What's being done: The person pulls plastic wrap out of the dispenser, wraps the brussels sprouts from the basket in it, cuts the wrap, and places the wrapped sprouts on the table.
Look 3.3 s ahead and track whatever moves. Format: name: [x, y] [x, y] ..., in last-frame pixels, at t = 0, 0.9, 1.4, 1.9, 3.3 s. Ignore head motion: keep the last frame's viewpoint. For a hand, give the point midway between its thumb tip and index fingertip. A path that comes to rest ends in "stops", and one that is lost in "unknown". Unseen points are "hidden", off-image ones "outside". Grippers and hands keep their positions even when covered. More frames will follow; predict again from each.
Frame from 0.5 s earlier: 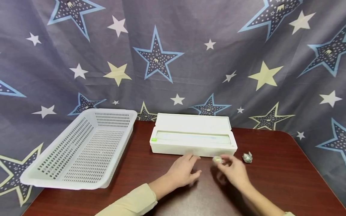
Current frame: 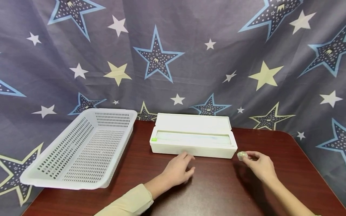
plastic-wrapped brussels sprout: [242, 156] [253, 152] [255, 151] [260, 152] hidden
right hand: [240, 154] [251, 151] [253, 150] [256, 151] unknown

